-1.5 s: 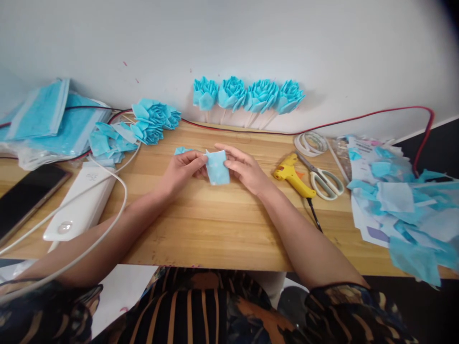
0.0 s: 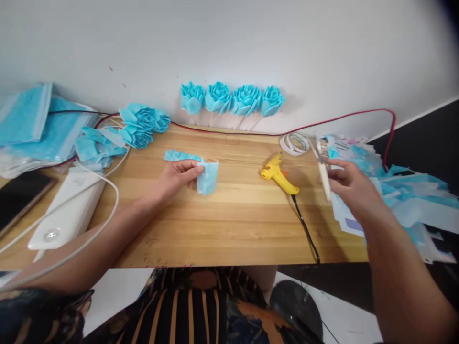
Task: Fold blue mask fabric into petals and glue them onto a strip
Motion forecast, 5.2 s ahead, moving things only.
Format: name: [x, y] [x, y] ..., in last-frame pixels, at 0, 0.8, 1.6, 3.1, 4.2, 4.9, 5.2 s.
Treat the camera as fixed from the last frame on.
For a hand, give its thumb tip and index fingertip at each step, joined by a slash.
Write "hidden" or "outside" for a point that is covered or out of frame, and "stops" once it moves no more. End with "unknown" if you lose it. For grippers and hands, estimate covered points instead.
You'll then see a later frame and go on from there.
blue and white square of mask fabric: [207, 178] [207, 191] [207, 193] [206, 198] [206, 196] [217, 195] [211, 190]
white-handled scissors: [323, 172] [243, 193] [238, 194] [257, 195] [246, 202] [271, 185] [265, 188]
left hand: [207, 169]/[201, 179] [213, 183]/[211, 188] [214, 185]/[213, 191] [214, 189]/[205, 202] [213, 186]/[200, 200] [215, 191]/[215, 196] [209, 185]/[213, 179]
right hand: [314, 179]/[320, 161] [236, 212]/[232, 183] [232, 204]/[226, 188] [248, 209]/[243, 185] [240, 211]/[232, 197] [275, 191]/[266, 174] [265, 194]/[259, 177]

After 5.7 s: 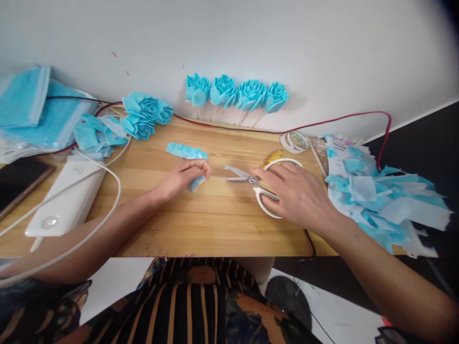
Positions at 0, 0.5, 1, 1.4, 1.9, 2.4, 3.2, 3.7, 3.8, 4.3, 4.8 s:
white-handled scissors: [260, 182] [264, 185] [255, 184] [284, 165] [318, 183] stops
left hand: [205, 172]/[205, 180] [212, 165]/[209, 179] [219, 174]/[213, 176] [217, 173]/[204, 173] [219, 171]/[219, 175] [217, 172]/[221, 174] [215, 173]/[224, 172] [216, 169]/[222, 172] stops
right hand: [262, 187]/[253, 172] [265, 190]/[254, 174] [256, 189]/[245, 174] [286, 170]/[280, 151] [311, 180]/[312, 173] [220, 171]/[217, 171] [230, 148]/[232, 160] [211, 119]/[219, 143] [207, 121]/[213, 139] [207, 126]/[206, 126] [215, 116]/[205, 120]

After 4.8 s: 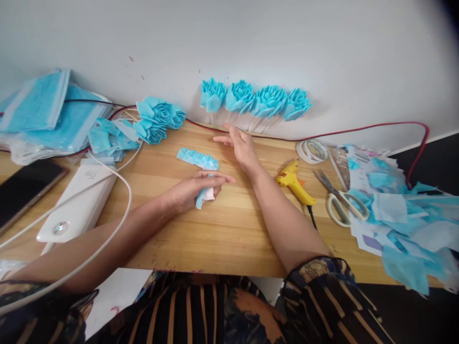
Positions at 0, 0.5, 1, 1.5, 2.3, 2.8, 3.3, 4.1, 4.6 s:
blue and white square of mask fabric: [205, 195] [205, 195] [206, 196] [204, 195] [200, 184] [211, 175] [224, 169] [222, 163] [223, 169]
left hand: [226, 179]/[233, 184] [228, 180]/[234, 185] [229, 180]/[233, 186] [228, 179]/[234, 184] [197, 140]/[227, 157] [201, 139]/[226, 154] [222, 166]/[221, 154] [213, 155]/[216, 161] [220, 166]/[213, 171]
right hand: [230, 123]/[218, 126] [224, 131]/[225, 129] [227, 127]/[221, 127] [229, 149]/[223, 133] [213, 176]/[214, 181] [226, 173]/[223, 174] [234, 168]/[234, 168] [233, 167]/[235, 169] [236, 157]/[235, 170]

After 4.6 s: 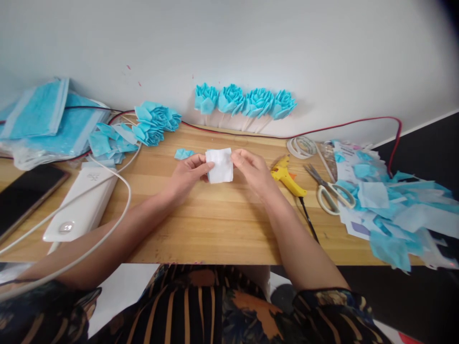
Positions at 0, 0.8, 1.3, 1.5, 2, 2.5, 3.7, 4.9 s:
blue and white square of mask fabric: [219, 165] [225, 182] [217, 164] [217, 171] [213, 166] [209, 165] [210, 167] [216, 163]
left hand: [216, 163]/[210, 168] [225, 175]/[222, 172] [212, 159]/[207, 158] [217, 161]/[214, 151] [211, 157]/[205, 162] [207, 154]/[202, 160] [218, 170]/[214, 157] [213, 171]/[214, 147]
right hand: [230, 153]/[230, 166] [219, 167]/[221, 160] [220, 163]/[220, 164] [218, 169]/[222, 168] [217, 172]/[223, 174] [234, 165]/[225, 146] [222, 167]/[224, 169] [223, 169]/[219, 145]

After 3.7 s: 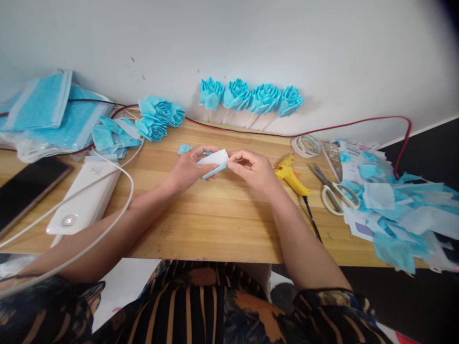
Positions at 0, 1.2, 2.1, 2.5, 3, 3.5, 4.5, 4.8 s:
blue and white square of mask fabric: [214, 163] [220, 160] [222, 151] [232, 167] [220, 148] [218, 149] [216, 154] [215, 156]
left hand: [222, 166]/[219, 153] [217, 168]/[218, 143] [223, 159]/[216, 161] [223, 169]/[226, 142] [225, 161]/[215, 165] [219, 153]/[213, 164] stops
right hand: [227, 164]/[228, 166] [227, 166]/[224, 141] [228, 160]/[233, 130] [240, 158]/[238, 161] [223, 163]/[227, 147] [222, 161]/[225, 142] [227, 169]/[216, 153] [224, 165]/[218, 168]

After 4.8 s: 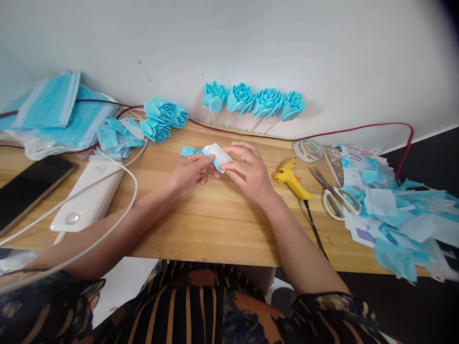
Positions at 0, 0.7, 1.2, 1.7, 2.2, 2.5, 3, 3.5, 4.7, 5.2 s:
blue and white square of mask fabric: [217, 158] [215, 153] [218, 155] [219, 155] [223, 159] [225, 158] [227, 170] [226, 173] [222, 168] [224, 166]
left hand: [218, 154]/[216, 165] [218, 159]/[215, 166] [222, 161]/[218, 168] [221, 162]/[214, 170] [221, 161]/[215, 168] [224, 162]/[218, 172] [225, 172]/[217, 183] [226, 167]/[218, 177] [221, 162]/[214, 175] [223, 162]/[216, 177]
right hand: [226, 167]/[220, 170] [224, 165]/[223, 166] [227, 162]/[229, 163] [233, 156]/[229, 146] [227, 166]/[226, 145] [227, 164]/[227, 143] [228, 163]/[226, 160] [233, 168]/[230, 167] [233, 157]/[229, 160] [223, 168]/[220, 171]

